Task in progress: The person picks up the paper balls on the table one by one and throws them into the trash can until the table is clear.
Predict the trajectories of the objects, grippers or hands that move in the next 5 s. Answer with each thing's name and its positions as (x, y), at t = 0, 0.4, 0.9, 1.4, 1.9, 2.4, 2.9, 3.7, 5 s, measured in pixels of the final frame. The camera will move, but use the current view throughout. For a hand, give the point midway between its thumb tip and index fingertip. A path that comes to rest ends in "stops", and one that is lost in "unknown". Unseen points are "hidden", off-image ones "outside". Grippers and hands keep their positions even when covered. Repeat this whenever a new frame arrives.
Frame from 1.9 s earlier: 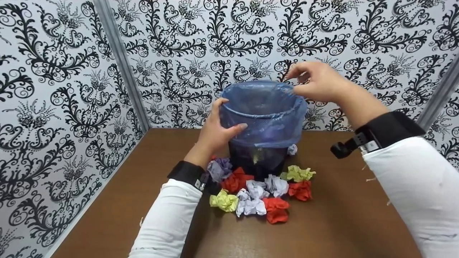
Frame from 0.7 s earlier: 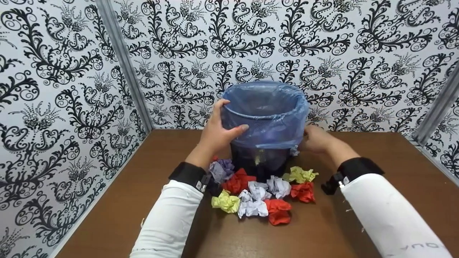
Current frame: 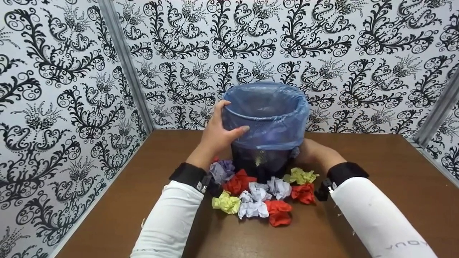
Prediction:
white crumpled paper ball: (296, 153) (294, 154) (294, 156) (296, 158) (299, 155) (311, 139) (325, 109) (287, 82) hidden
right hand: (286, 162) (291, 159) (299, 156) (303, 157) (308, 155) (319, 140) (334, 110) (289, 84) (273, 98)

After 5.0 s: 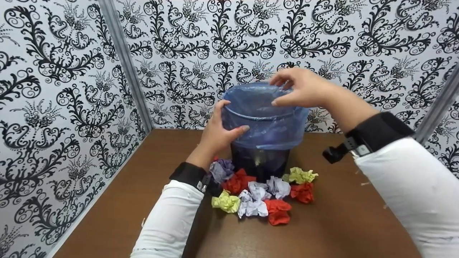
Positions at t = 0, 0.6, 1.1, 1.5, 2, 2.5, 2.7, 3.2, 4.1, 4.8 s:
yellow crumpled paper ball: (302, 176) (302, 176) (302, 176) (302, 176) (296, 176) (296, 177) (295, 176) (301, 171) (311, 150) (322, 108)
right hand: (273, 97) (318, 118) (303, 166) (300, 174) (305, 177) (305, 177) (304, 176) (306, 168) (318, 148) (329, 108)

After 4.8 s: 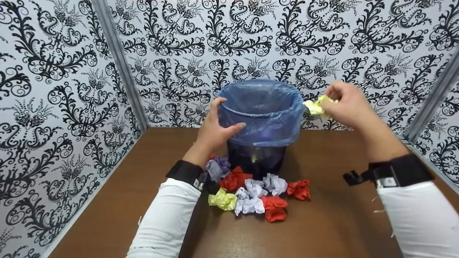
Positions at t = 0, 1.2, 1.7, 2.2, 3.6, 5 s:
yellow crumpled paper ball: (318, 105) (255, 86) (242, 104) hidden hidden hidden
right hand: (325, 105) (263, 85) (253, 101) (253, 102) (301, 179) (300, 192)

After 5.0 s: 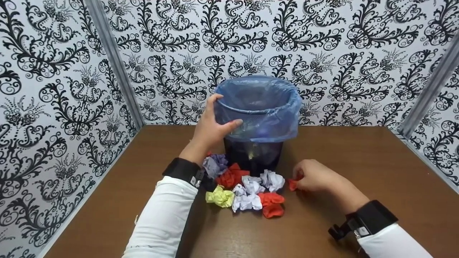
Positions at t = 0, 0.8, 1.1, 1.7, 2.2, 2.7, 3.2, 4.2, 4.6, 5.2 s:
red crumpled paper ball: (293, 184) (294, 185) (296, 179) (304, 161) (310, 128) (301, 81) (276, 68) (266, 74) hidden hidden
right hand: (297, 188) (300, 187) (301, 180) (310, 161) (313, 128) (304, 81) (278, 70) (267, 76) (264, 79) (274, 110)

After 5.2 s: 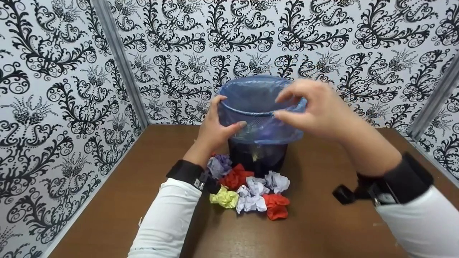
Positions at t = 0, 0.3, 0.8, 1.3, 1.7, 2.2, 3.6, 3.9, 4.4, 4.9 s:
white crumpled paper ball: (277, 182) (277, 182) (277, 182) (277, 182) (274, 181) (274, 181) (279, 178) (280, 177) (281, 172) (285, 159)
right hand: (279, 112) (283, 142) (284, 170) (285, 181) (286, 186) (277, 184) (286, 182) (287, 181) (288, 176) (292, 166)

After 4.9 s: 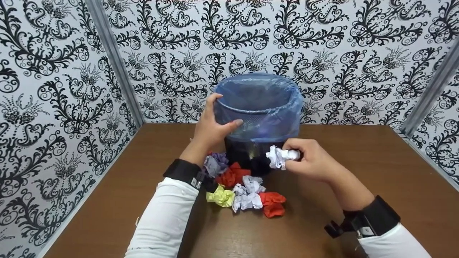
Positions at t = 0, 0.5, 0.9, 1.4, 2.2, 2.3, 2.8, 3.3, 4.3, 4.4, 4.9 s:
white crumpled paper ball: (281, 157) (279, 159) (279, 160) (280, 158) (283, 113) (283, 101) (280, 72) (270, 66) hidden hidden hidden
right hand: (288, 163) (288, 165) (287, 166) (289, 165) (289, 123) (288, 111) (286, 81) (274, 75) (269, 88) (271, 90) (277, 141)

